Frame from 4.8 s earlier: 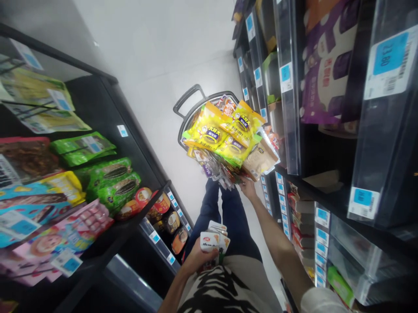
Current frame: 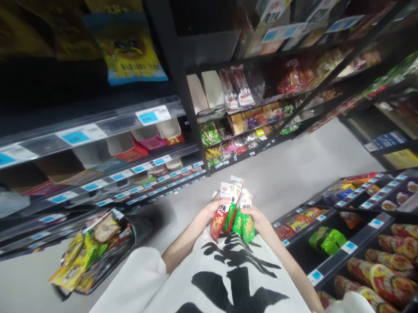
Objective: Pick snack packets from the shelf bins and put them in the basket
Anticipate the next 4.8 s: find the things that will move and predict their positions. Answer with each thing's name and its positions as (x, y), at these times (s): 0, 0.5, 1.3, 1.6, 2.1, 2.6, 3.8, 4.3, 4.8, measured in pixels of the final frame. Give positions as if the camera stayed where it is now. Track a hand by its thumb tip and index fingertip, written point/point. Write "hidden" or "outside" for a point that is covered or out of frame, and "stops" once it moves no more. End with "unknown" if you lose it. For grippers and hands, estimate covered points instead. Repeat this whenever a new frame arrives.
red and white snack packets: (221, 213) (226, 195) (233, 192) (229, 191) (226, 188) (228, 186) hidden hidden (225, 184)
green and white snack packets: (244, 219) (244, 194) (248, 187) (244, 186) (240, 184) (241, 182) (242, 188) (246, 186) (247, 181)
left hand: (231, 202)/(234, 191) (231, 181)/(231, 178) (231, 174)/(230, 172) (225, 172)/(227, 168) (223, 171)/(226, 170) (224, 169)/(227, 168) unknown
right hand: (241, 212)/(238, 204) (237, 186)/(236, 178) (238, 184)/(241, 177) (238, 184)/(241, 176) (239, 182)/(241, 176) (238, 178)/(240, 173) (243, 180)/(241, 177) (249, 177)/(244, 178) (243, 179)/(244, 177)

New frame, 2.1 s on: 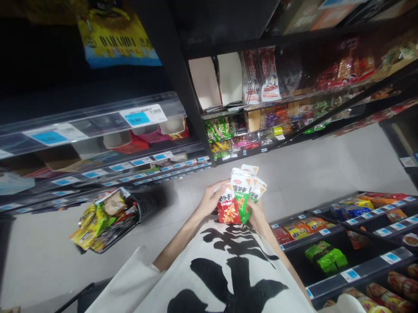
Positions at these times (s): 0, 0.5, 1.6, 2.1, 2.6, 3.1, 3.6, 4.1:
red and white snack packets: (227, 207) (229, 205) hidden hidden (227, 197) (220, 199) (220, 201) (222, 203)
green and white snack packets: (244, 200) (246, 200) (246, 207) (251, 205) (252, 201) (259, 210) (254, 205) (261, 197)
right hand: (243, 200)/(247, 189) (242, 196)/(247, 186) (248, 199)/(246, 192) (256, 197)/(250, 194) (248, 200)/(250, 194) (265, 205)/(260, 196) (253, 208)/(247, 198) (253, 200)/(254, 191)

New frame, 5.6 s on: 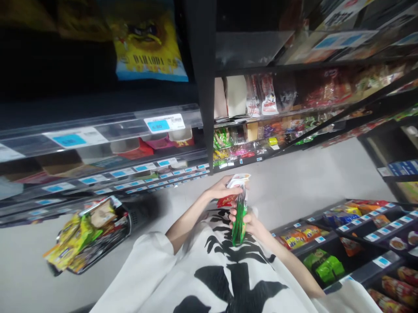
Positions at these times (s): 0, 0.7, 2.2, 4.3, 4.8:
red and white snack packets: (229, 196) (219, 192) (211, 200) hidden hidden
green and white snack packets: (239, 219) (231, 210) (240, 104) (240, 110) hidden
left hand: (243, 192)/(247, 184) (222, 187)/(227, 178) (211, 185)/(213, 184) unknown
right hand: (241, 219)/(235, 208) (223, 215)/(223, 204) (232, 111)/(234, 106) (244, 109)/(241, 110) (236, 170)/(235, 164)

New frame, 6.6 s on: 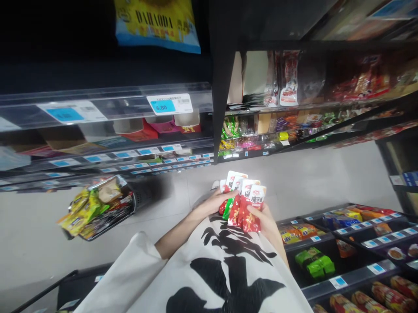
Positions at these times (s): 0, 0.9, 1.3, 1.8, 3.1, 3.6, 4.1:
red and white snack packets: (247, 210) (243, 201) (228, 183) (228, 187) (228, 194) (239, 199) (236, 200)
left hand: (238, 192)/(239, 187) (233, 188)/(233, 187) (238, 189)/(231, 172) (236, 191)/(236, 185) (235, 200)/(238, 191) (240, 208)/(248, 203) (240, 211)/(246, 205)

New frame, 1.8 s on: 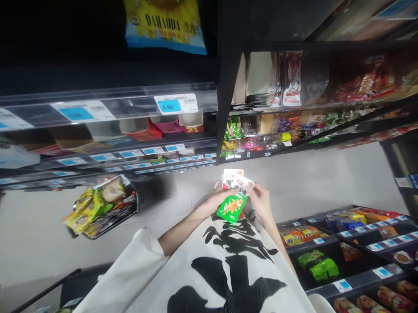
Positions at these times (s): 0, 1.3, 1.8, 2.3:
red and white snack packets: (231, 187) (231, 194) (242, 198) (239, 200)
left hand: (239, 190)/(239, 185) (239, 200)/(241, 191) (244, 207)/(251, 203) (243, 210)/(249, 205)
right hand: (249, 185)/(247, 192) (277, 121)/(274, 121) (246, 197)/(232, 185) unknown

